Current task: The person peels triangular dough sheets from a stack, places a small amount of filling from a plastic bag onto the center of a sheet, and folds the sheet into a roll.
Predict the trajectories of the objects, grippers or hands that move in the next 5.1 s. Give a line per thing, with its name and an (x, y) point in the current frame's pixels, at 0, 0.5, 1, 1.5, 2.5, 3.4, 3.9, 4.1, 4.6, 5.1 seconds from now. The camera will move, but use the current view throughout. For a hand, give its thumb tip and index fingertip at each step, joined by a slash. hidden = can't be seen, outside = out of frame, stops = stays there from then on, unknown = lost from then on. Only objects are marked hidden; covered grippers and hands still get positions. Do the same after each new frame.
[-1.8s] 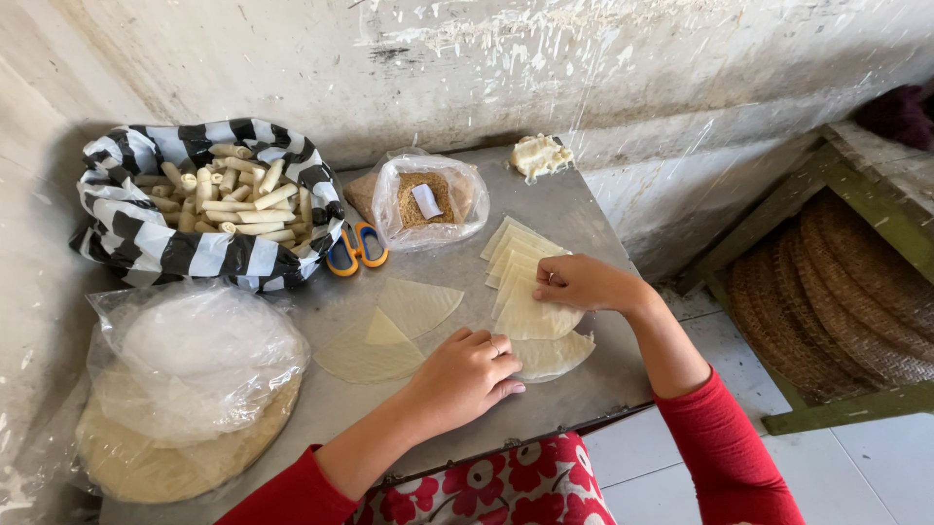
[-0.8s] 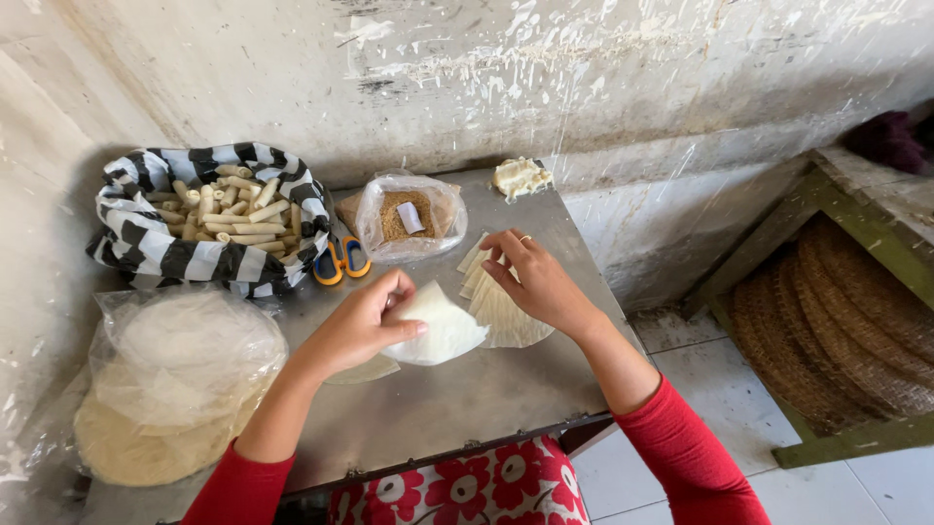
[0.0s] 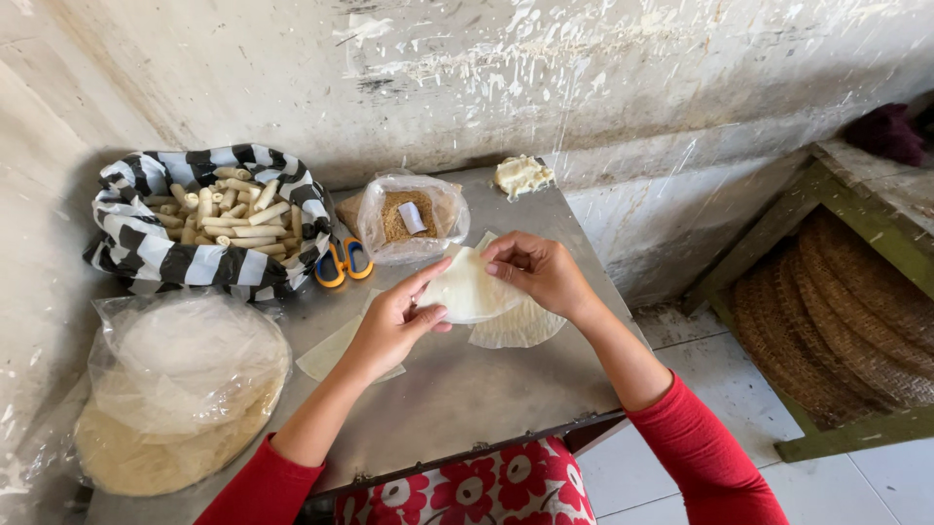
triangular dough sheet: (468, 290) (470, 292) (514, 335) (516, 331) (516, 331) hidden hidden hidden hidden hidden
triangular dough sheet: hidden hidden (431, 299) (489, 303) (470, 283) (485, 347) (489, 338) (492, 348) stops
triangular dough sheet: hidden hidden hidden hidden (427, 295) (415, 300) (417, 305) (424, 310) (456, 324) (485, 282)
left hand: (444, 310)/(447, 256) (429, 318)/(450, 260) (395, 295)/(427, 269) (450, 304)/(459, 289) (428, 303)/(429, 289) (420, 288)/(413, 278) (424, 287)/(419, 278) (426, 288)/(423, 275) (450, 309)/(438, 291) (456, 308)/(439, 278)
right hand: (491, 267)/(486, 251) (491, 267)/(488, 260) (519, 308)/(520, 306) (511, 270)/(507, 268) (488, 295)/(474, 281) (502, 316)/(502, 313) (504, 313)/(514, 288) (501, 312)/(512, 280) (475, 323)/(461, 297) (499, 284)/(496, 272)

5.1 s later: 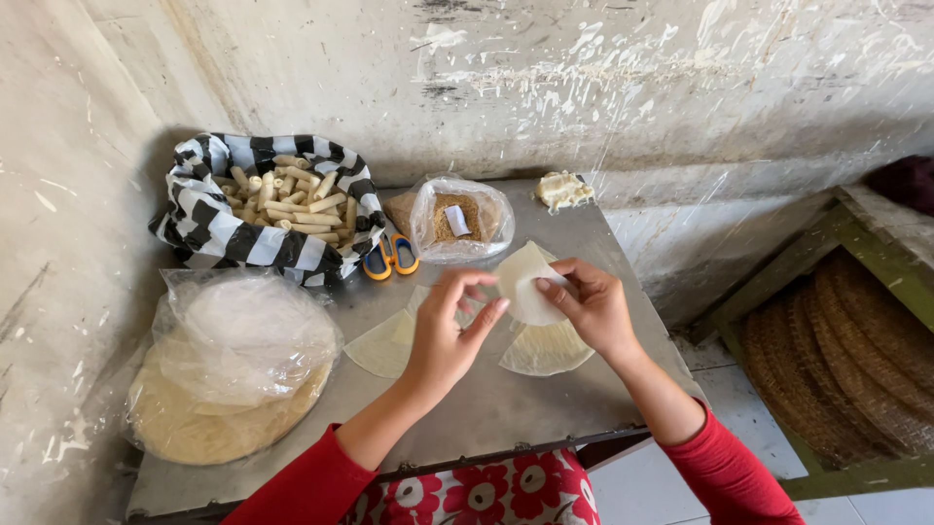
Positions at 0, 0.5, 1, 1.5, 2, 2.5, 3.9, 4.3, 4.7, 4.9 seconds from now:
triangular dough sheet: (530, 284) (501, 300) (550, 368) (549, 361) (550, 359) hidden hidden hidden hidden hidden
triangular dough sheet: (419, 299) (419, 299) (419, 299) (444, 317) (472, 310) (515, 341) (549, 379) hidden hidden hidden
triangular dough sheet: (382, 346) (382, 346) (382, 346) (382, 346) (382, 346) (382, 346) (493, 360) (551, 382) (558, 388) (562, 394)
left hand: (507, 305)/(491, 276) (484, 295)/(493, 279) (477, 295)/(465, 286) (436, 294)/(421, 282) (476, 278)/(466, 259) (500, 299)/(503, 295) (508, 349)/(513, 307) (537, 361)/(540, 347) (535, 377)/(534, 385) (535, 370)/(535, 372)
right hand: (542, 288)/(538, 276) (546, 276)/(538, 258) (562, 340)/(558, 326) (566, 338)/(577, 314) (568, 331)/(582, 303) (527, 341)/(507, 333) (540, 367)/(554, 328) (579, 378)/(586, 366) (564, 408)/(578, 405) (583, 403)/(592, 399)

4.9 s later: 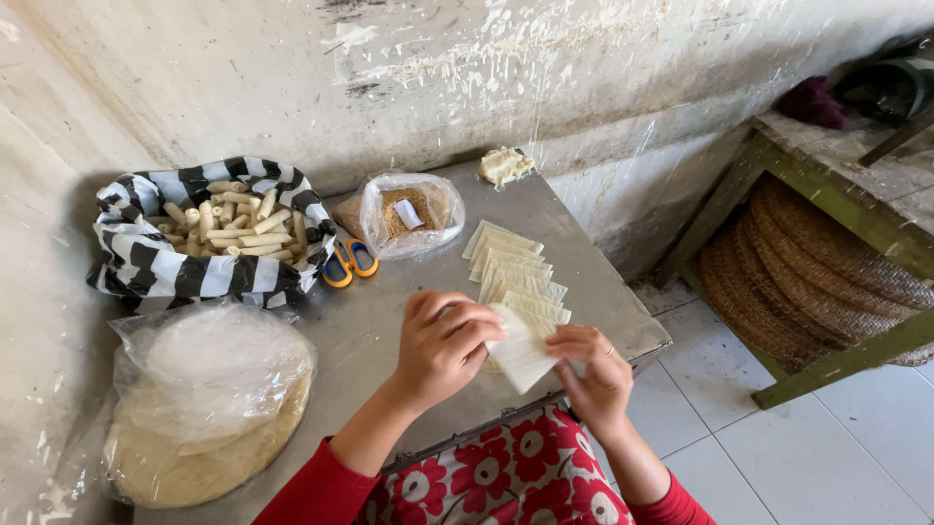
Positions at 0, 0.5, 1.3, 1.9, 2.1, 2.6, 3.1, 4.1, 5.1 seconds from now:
left hand: (498, 334)/(497, 335) (513, 365)/(487, 346) (516, 334)/(506, 327) (521, 360)/(512, 339) (521, 360)/(510, 342) (520, 361)/(507, 347) (522, 360)/(508, 348) (505, 335)/(488, 295) (505, 339)/(487, 295)
right hand: (548, 355)/(554, 349) (546, 335)/(561, 308) (564, 316)/(585, 281) (554, 184)/(517, 161) (526, 174)/(484, 165) (533, 175)/(487, 154) (560, 171)/(525, 136) (559, 324)/(511, 316) (569, 301)/(506, 313)

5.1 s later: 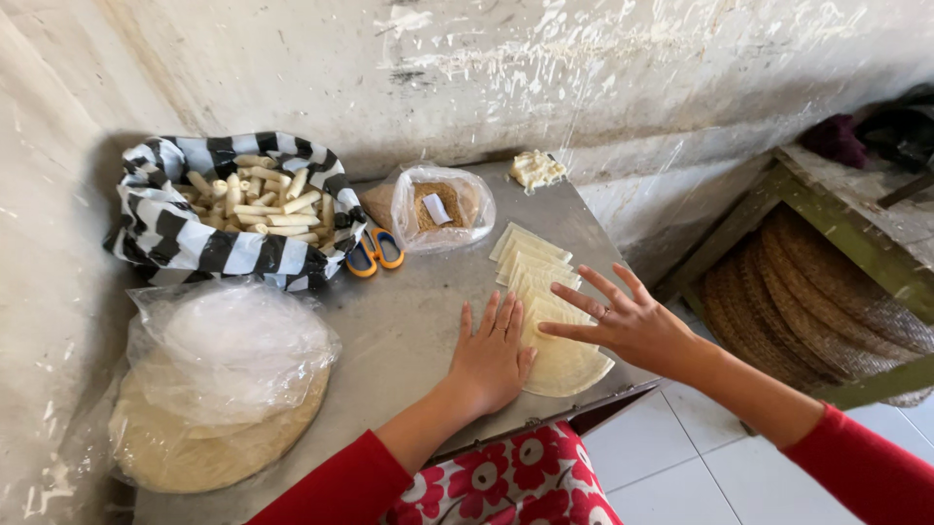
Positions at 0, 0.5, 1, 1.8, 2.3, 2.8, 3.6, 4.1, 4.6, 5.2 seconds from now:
left hand: (531, 350)/(515, 303) (531, 351)/(514, 304) (532, 351)/(511, 304) (527, 324)/(512, 288) (526, 325)/(509, 295) (520, 294)/(502, 263) (541, 325)/(502, 260) (530, 366)/(498, 262) stops
right hand: (603, 318)/(540, 325) (599, 304)/(531, 328) (582, 274)/(523, 290) (571, 256)/(512, 275) (572, 240)/(506, 259) (563, 228)/(503, 242) (604, 314)/(545, 327) (600, 321)/(537, 335) (576, 294)/(516, 295) (563, 244)/(509, 248)

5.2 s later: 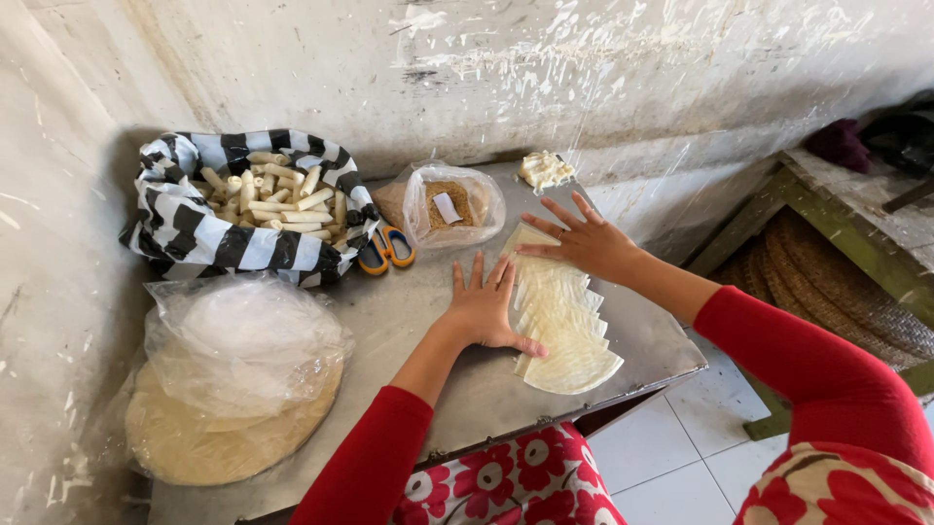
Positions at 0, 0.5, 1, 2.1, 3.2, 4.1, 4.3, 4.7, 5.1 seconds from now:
left hand: (539, 361)/(506, 263) (540, 362)/(505, 262) (539, 361)/(508, 263) (544, 364)/(511, 264) (538, 345)/(507, 259) (535, 350)/(514, 265) (535, 352)/(514, 266) (538, 316)/(516, 265) (539, 313)/(516, 264)
right hand: (571, 247)/(518, 251) (562, 228)/(510, 225) (520, 252)/(522, 221) (540, 248)/(531, 231) (565, 232)/(553, 229) (566, 241)/(544, 240) (567, 256)/(553, 245) (565, 263)/(553, 248) (589, 279)/(589, 252)

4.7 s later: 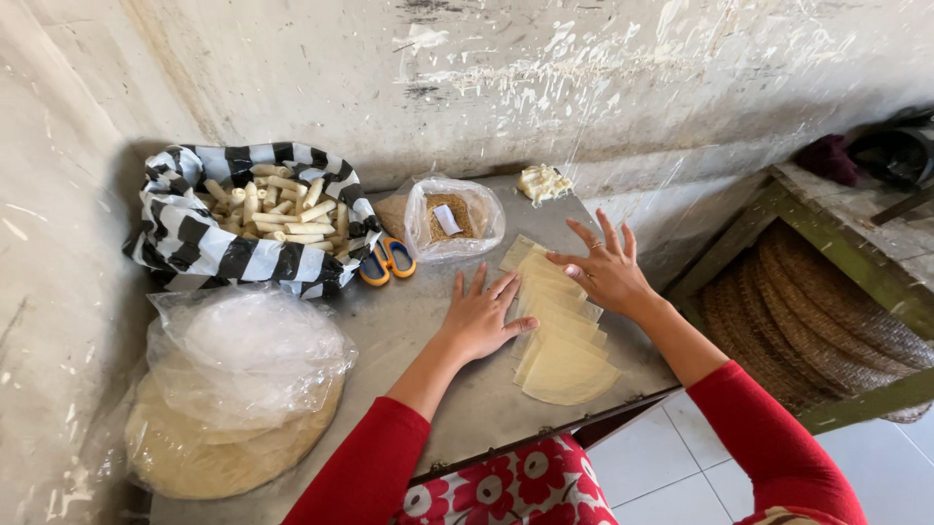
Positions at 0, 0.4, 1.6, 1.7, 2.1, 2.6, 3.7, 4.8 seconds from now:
triangular dough sheet: (566, 372) (566, 372) (566, 372) (566, 372) (566, 372) (566, 372) (566, 372) (584, 268)
left hand: (538, 326)/(514, 274) (539, 322)/(515, 273) (534, 320)/(518, 274) (533, 318)/(519, 273) (534, 319)/(519, 274) (532, 319)/(518, 273) (534, 323)/(518, 274) (507, 335)/(497, 327)
right hand: (564, 272)/(551, 257) (587, 287)/(587, 261) (689, 294)/(627, 301) (701, 305)/(640, 306) (726, 353)/(666, 346) (768, 426)/(707, 382) (735, 425)/(689, 399) (603, 252)/(620, 236)

